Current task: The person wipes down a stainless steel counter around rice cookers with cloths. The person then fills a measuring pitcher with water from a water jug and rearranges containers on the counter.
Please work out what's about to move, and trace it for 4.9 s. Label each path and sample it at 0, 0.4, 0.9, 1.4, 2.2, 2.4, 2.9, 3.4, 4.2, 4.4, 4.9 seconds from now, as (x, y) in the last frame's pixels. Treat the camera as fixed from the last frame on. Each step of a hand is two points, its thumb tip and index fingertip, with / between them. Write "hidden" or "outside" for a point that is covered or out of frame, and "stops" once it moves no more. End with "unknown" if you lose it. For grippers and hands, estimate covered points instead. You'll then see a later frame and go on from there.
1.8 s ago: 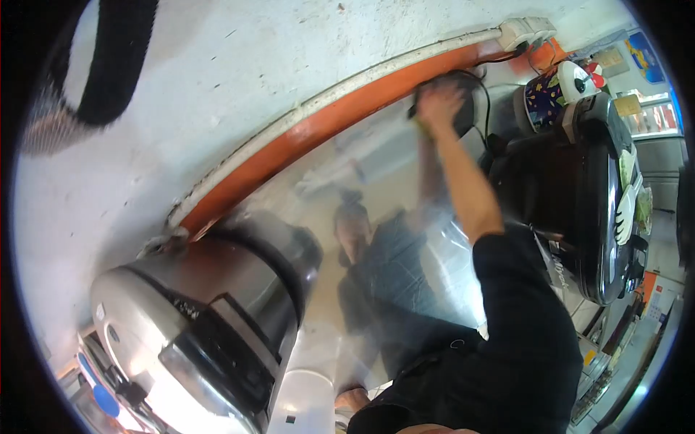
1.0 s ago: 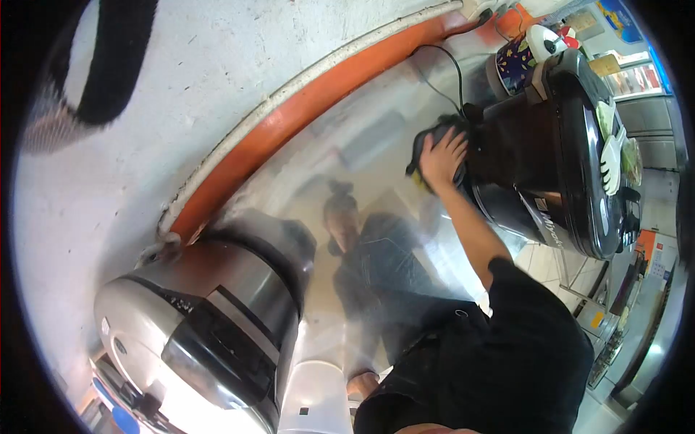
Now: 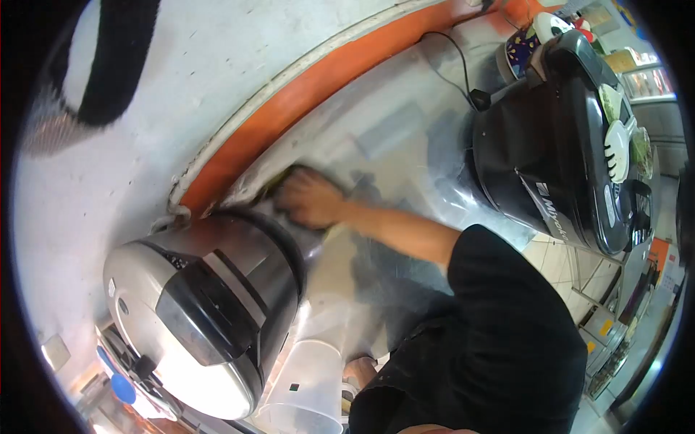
black and yellow cloth: (301, 196) (286, 176) (277, 188) (343, 202) (386, 170) (389, 220) (399, 91) (385, 240) (426, 174) (426, 174) (424, 234)
right hand: (305, 188)/(298, 173) (279, 197)/(261, 181) (277, 223)/(260, 212) (337, 227)/(331, 210) (365, 191)/(359, 171) (393, 235)/(390, 218) (379, 90)/(389, 72) (396, 243)/(383, 242) (389, 78)/(408, 59) (392, 79)/(408, 60) (436, 239)/(438, 227)

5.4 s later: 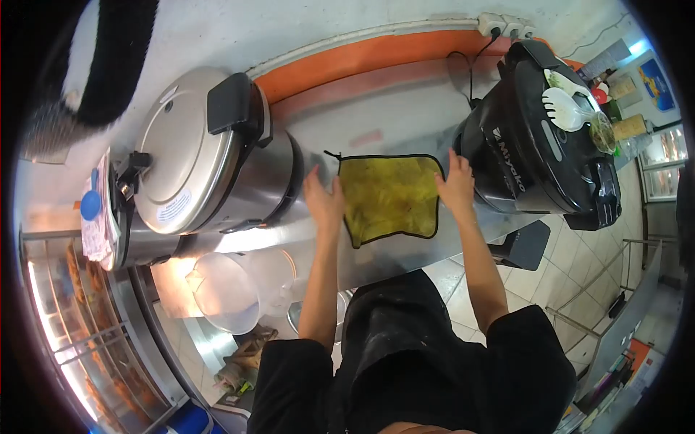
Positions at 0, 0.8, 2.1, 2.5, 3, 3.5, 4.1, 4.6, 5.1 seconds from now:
black and yellow cloth: (390, 197) (338, 113) (393, 144) (431, 163) (362, 97) (410, 80) (389, 155) (352, 252) (433, 235)
left hand: (342, 178)/(327, 167) (331, 101)/(320, 89) (391, 138)/(382, 123) (432, 156)/(431, 139) (353, 96)/(346, 86) (409, 79)/(397, 70) (389, 175)/(373, 160) (350, 252)/(332, 239) (406, 237)/(394, 218)
right hand: (434, 171)/(446, 156) (335, 100)/(336, 85) (395, 137)/(398, 120) (434, 159)/(442, 144) (365, 96)/(370, 82) (414, 77)/(421, 65) (387, 161)/(386, 143) (351, 248)/(348, 229) (544, 231)/(539, 225)

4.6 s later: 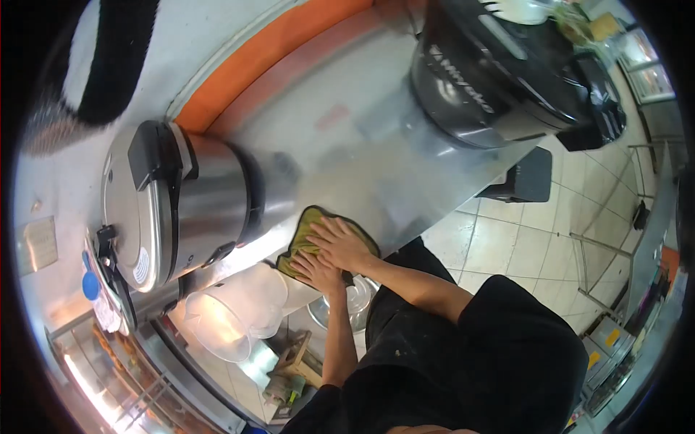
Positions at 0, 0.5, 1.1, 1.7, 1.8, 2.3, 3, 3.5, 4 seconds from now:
black and yellow cloth: (326, 247) (409, 205) (412, 193) stops
large black rice cooker: (505, 71) (505, 71) (502, 52) (478, 37) (470, 30) (399, 23) (352, 12) (344, 11) (348, 6)
left hand: (331, 245)/(308, 237) (383, 212)/(362, 196) (499, 125)/(478, 109) (451, 142)/(408, 126) (496, 162)/(451, 135) (418, 134)/(370, 129) (378, 100)/(320, 108) (324, 113)/(295, 105) (329, 111)/(298, 104)
right hand: (326, 243)/(316, 224) (542, 160)/(534, 155) (594, 86)/(574, 71) (572, 82)/(555, 69) (563, 84)/(550, 72) (486, 115)/(489, 79) (429, 82)/(464, 25) (420, 82)/(458, 35) (452, 51)/(451, 12)

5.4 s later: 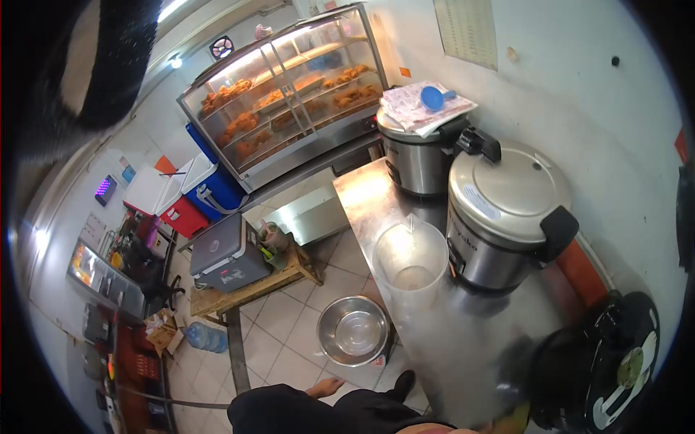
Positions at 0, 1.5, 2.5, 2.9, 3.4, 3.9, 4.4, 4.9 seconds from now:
black and yellow cloth: (513, 420) hidden outside outside (503, 425) outside outside outside
left hand: (344, 381)/(339, 383) (279, 429)/(289, 433) outside outside (473, 414)/(480, 403) (428, 370)/(431, 362) (439, 402)/(442, 393) (461, 428)/(465, 420)
right hand: (485, 405)/(503, 399) (421, 406)/(430, 397) outside outside (493, 404)/(509, 396) (526, 424)/(538, 422) outside outside/(561, 432)

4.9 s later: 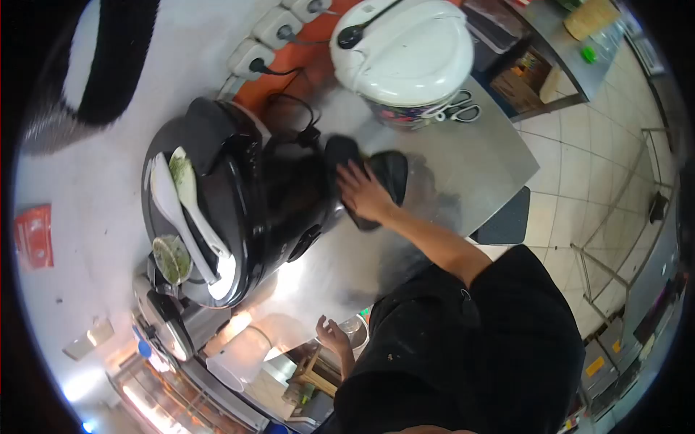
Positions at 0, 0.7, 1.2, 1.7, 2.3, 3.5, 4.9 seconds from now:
black and yellow cloth: (366, 181) (402, 235) (424, 214) (483, 125) (482, 121) (493, 181) (402, 242)
scissors: (456, 110) (459, 104) (477, 130) (384, 183) (352, 212) (321, 106) (355, 121)
left hand: (330, 321)/(323, 318) (480, 137)/(481, 125) (491, 139)/(492, 132) (382, 180)/(383, 175) (343, 223)/(345, 212) (332, 100)/(329, 99) (351, 339)/(340, 338)
right hand: (348, 193)/(340, 174) (369, 252)/(363, 234) (397, 227)/(390, 206) (456, 128)/(455, 108) (463, 118)/(466, 101) (483, 188)/(484, 168) (406, 244)/(398, 221)

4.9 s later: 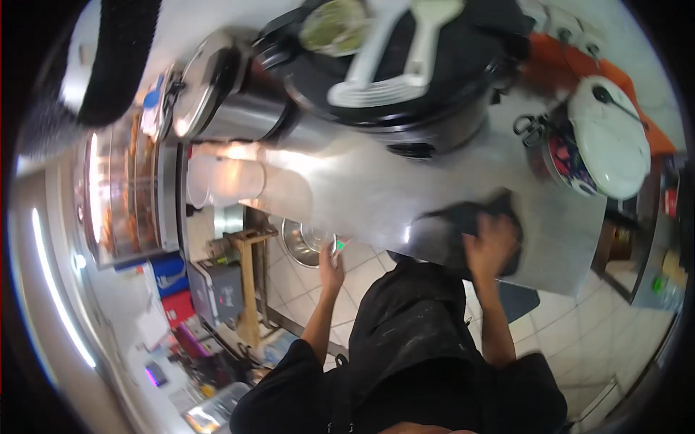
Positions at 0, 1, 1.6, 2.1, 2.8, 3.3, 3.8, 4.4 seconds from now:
black and yellow cloth: (474, 234) (420, 236) (331, 164) (282, 172) (306, 123) (311, 116) (258, 162) (265, 196)
clear plastic measuring pitcher: (225, 181) (225, 181) (225, 181) (207, 165) (206, 157) stops
thin wooden stick: hidden hidden hidden hidden hidden (249, 149) (231, 198) (282, 296)
left hand: (341, 259)/(333, 248) (323, 338)/(322, 338) (232, 207)/(230, 208) (208, 189)/(210, 190) (250, 163)/(245, 160) (251, 149)/(249, 150) (231, 209)/(232, 211) (282, 305)/(285, 307)
right hand: (474, 239)/(489, 219) (410, 230)/(419, 215) (320, 159)/(327, 141) (268, 179)/(266, 165) (294, 124)/(297, 112) (303, 117)/(303, 100) (247, 167)/(246, 150) (262, 214)/(252, 201)

